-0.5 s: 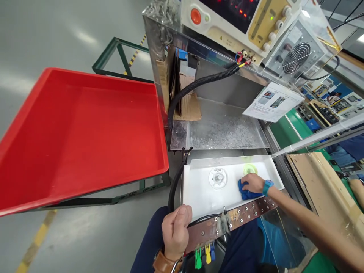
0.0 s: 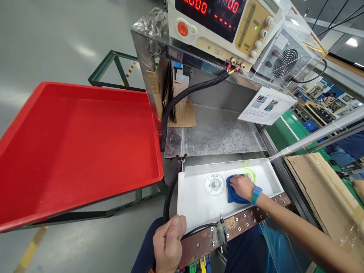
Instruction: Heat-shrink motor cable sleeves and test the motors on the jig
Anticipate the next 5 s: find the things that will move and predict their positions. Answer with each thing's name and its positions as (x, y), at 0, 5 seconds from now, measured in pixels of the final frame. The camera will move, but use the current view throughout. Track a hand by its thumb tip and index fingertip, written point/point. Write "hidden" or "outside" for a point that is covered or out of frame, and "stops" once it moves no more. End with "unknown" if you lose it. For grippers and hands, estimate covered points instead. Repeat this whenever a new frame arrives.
left hand: (176, 215)/(172, 239) (192, 213)/(173, 234)

